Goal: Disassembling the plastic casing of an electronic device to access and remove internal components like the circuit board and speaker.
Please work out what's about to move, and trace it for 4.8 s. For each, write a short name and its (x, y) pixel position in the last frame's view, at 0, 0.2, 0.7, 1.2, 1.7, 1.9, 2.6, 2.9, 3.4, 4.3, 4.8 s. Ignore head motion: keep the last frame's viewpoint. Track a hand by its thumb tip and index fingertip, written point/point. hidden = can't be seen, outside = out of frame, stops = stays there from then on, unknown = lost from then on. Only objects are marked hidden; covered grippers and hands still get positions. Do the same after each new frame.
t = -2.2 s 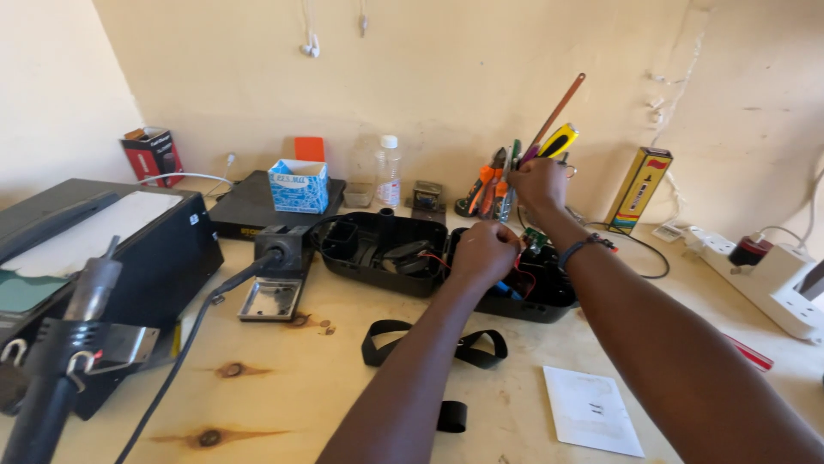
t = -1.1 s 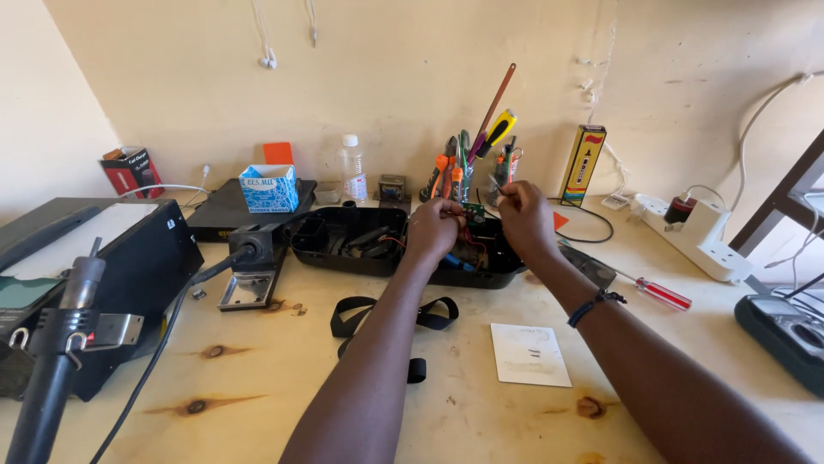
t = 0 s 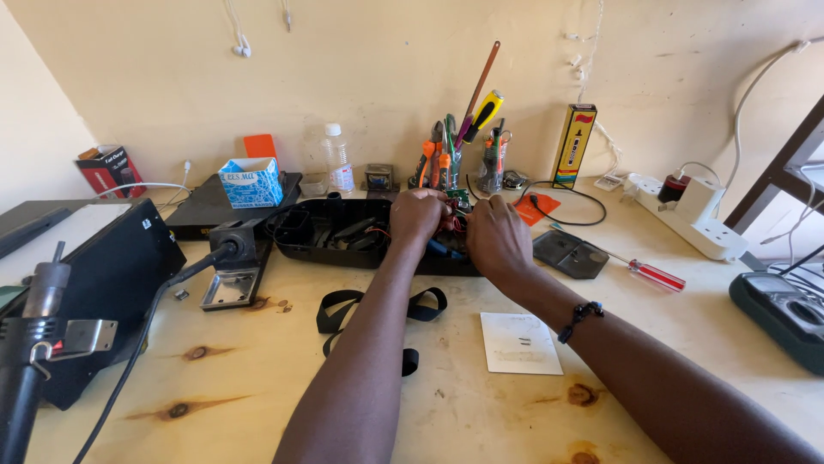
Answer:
green circuit board: (458, 201) (459, 199) (460, 201) (460, 201) (465, 205) (466, 205) (464, 214) stops
metal tweezers: hidden hidden (472, 192) (474, 196) hidden hidden hidden (487, 206) (501, 204) (546, 166) (540, 160)
left hand: (448, 212)/(454, 197) (448, 209)/(455, 196) (447, 212)/(457, 200) (446, 213)/(453, 199) (457, 220)/(457, 204) (454, 215)/(456, 198) (433, 200)/(440, 192) (452, 196)/(456, 189) (437, 174)/(442, 167) (503, 211)/(499, 212) (512, 231)/(513, 229)
right hand: (469, 217)/(480, 221) (466, 215)/(479, 219) (466, 213)/(479, 218) (471, 218)/(482, 222) (473, 220)/(482, 223) (475, 219)/(483, 223) (501, 198)/(511, 204) (475, 214)/(478, 197) (488, 208)/(486, 202) (538, 180)/(534, 176) (531, 176)/(527, 171)

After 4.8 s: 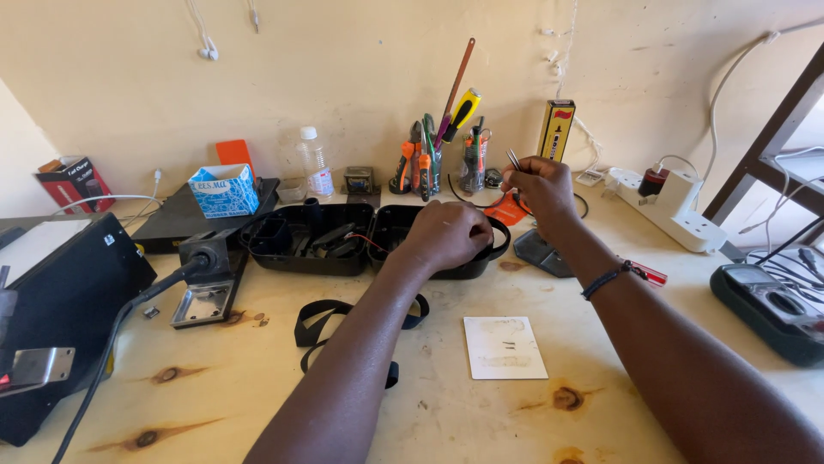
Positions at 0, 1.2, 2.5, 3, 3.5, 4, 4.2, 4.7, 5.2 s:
green circuit board: (439, 221) (439, 221) (439, 221) (446, 200) (450, 200) (463, 194) (460, 193) (457, 194) (462, 201)
metal tweezers: (515, 162) (474, 195) (482, 188) (466, 187) (466, 187) (477, 175) (474, 179) (467, 184) (459, 191)
blue battery with wires: (413, 261) (413, 261) (413, 261) (420, 253) (422, 253) stops
left hand: (490, 236)/(491, 233) (464, 210)/(465, 206) (415, 202)/(424, 194) (433, 196)/(433, 189) (434, 198)/(438, 192) (447, 216)/(448, 210) (438, 203)/(443, 206) (445, 202)/(445, 200) (454, 204)/(452, 202)
right hand: (507, 179)/(503, 174) (469, 216)/(472, 207) (473, 201)/(469, 197) (456, 207)/(454, 193) (461, 202)/(459, 193) (479, 191)/(473, 189) (477, 189)/(469, 187) (473, 198)/(468, 193) (451, 218)/(451, 180)

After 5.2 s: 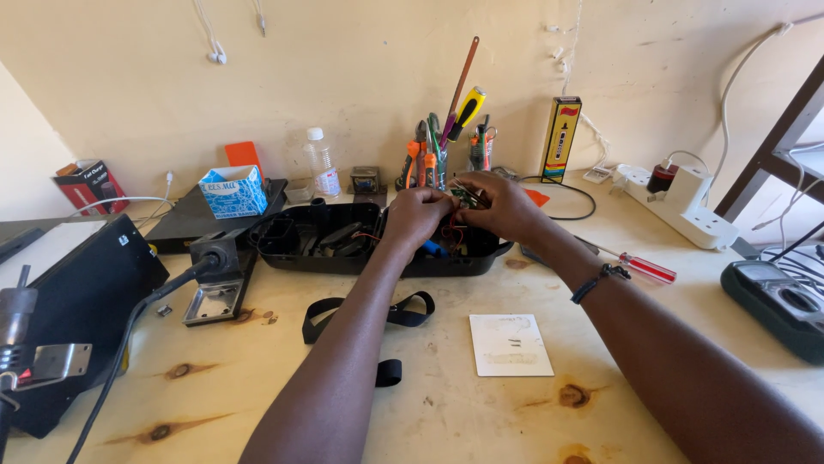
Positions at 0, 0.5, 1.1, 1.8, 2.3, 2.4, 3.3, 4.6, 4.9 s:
metal tweezers: (463, 188) (464, 187) (480, 182) (472, 185) (475, 186) (476, 186) (469, 188) (458, 196) (459, 200)
left hand: (458, 201)/(456, 199) (462, 204)/(457, 207) (444, 206)/(449, 197) (454, 209)/(456, 201) (463, 226)/(461, 208) (462, 226)/(464, 212) (444, 209)/(447, 201) (462, 204)/(446, 210) (463, 207)/(443, 214)
right hand: (456, 215)/(455, 178) (467, 213)/(451, 185) (476, 216)/(465, 186) (468, 216)/(457, 184) (472, 211)/(462, 180) (471, 211)/(463, 179) (466, 209)/(460, 179) (451, 211)/(444, 186) (449, 211)/(442, 185)

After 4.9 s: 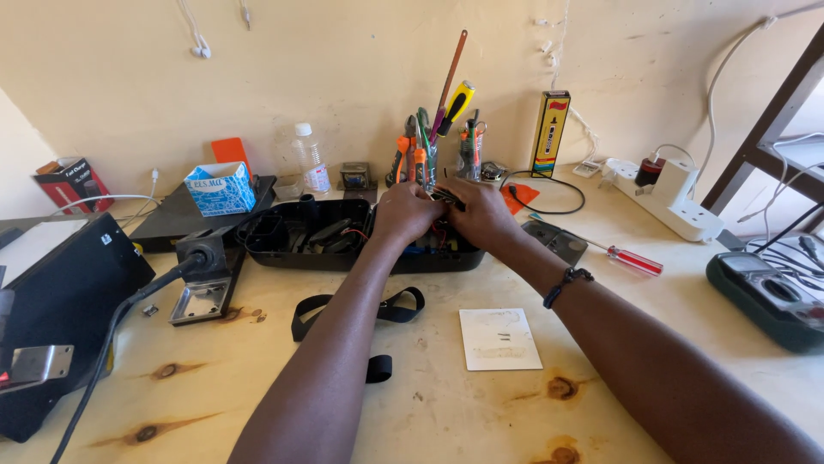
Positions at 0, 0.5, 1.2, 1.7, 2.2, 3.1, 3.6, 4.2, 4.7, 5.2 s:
green circuit board: (443, 196) (443, 197) (444, 195) (437, 197) (442, 195) (451, 193) (455, 196) (460, 204) (459, 210) (466, 201)
left hand: (453, 202)/(434, 208) (449, 206)/(435, 211) (437, 203)/(438, 204) (441, 205)/(436, 210) (445, 210)/(437, 211) (442, 198)/(441, 193) (441, 199)/(442, 192) (448, 200)/(448, 196) (453, 211)/(444, 208) (449, 216)/(437, 216)
right hand: (440, 206)/(432, 180) (448, 205)/(434, 181) (442, 205)/(431, 178) (441, 206)/(426, 184) (441, 208)/(427, 186) (448, 207)/(435, 173) (446, 167)/(453, 186) (447, 187)/(457, 197) (444, 197)/(455, 200) (455, 184)/(461, 190)

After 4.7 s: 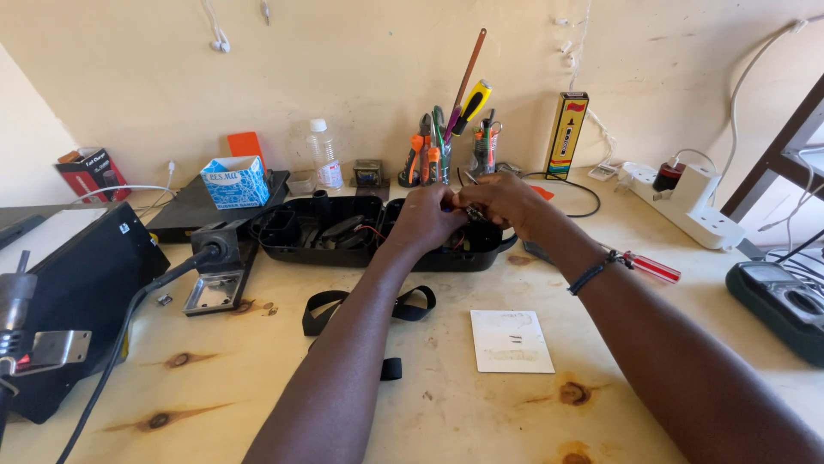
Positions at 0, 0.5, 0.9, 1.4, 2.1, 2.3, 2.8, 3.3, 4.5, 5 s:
green circuit board: (474, 211) (481, 202) (486, 195) (483, 193) (486, 190) (484, 192) (479, 196) (475, 204) (475, 192) (476, 203)
left hand: (468, 212)/(458, 209) (463, 217)/(451, 217) (459, 206)/(455, 204) (454, 204)/(461, 194) (459, 204)/(470, 197) (463, 202)/(469, 197) (462, 193)/(465, 184) (466, 204)/(462, 208) (468, 189)/(460, 185) (471, 198)/(467, 202)
right hand: (459, 198)/(471, 201) (470, 185)/(476, 191) (475, 177)/(480, 184) (473, 173)/(477, 177) (478, 174)/(474, 173) (479, 177)/(473, 176) (473, 175)/(470, 182) (472, 190)/(469, 196) (471, 172)/(468, 177) (466, 181)/(464, 191)

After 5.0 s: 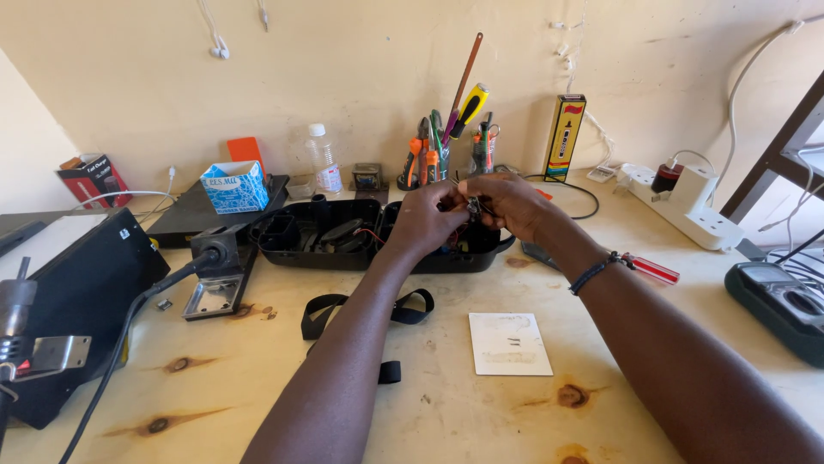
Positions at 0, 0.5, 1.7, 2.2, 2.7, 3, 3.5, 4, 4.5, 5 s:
green circuit board: (474, 206) (496, 186) (503, 177) (507, 183) (507, 176) (488, 177) (485, 198) (480, 201) (514, 248) (515, 256)
metal tweezers: hidden (487, 168) (501, 159) (502, 166) (504, 156) (496, 153) (488, 171) (484, 180) (545, 166) (542, 163)
left hand: (469, 202)/(465, 205) (454, 203)/(452, 202) (438, 199)/(444, 181) (417, 181)/(422, 169) (462, 198)/(476, 189) (477, 201)/(473, 158) (481, 212)/(472, 177) (480, 218)/(471, 182) (517, 265)/(518, 248) (519, 249)/(521, 243)
right hand: (463, 185)/(462, 195) (494, 164)/(479, 179) (508, 156)/(487, 165) (504, 163)/(495, 178) (508, 156)/(494, 165) (502, 170)/(481, 157) (501, 196)/(482, 172) (499, 201)/(478, 177) (530, 157)/(521, 151) (527, 155)/(517, 149)

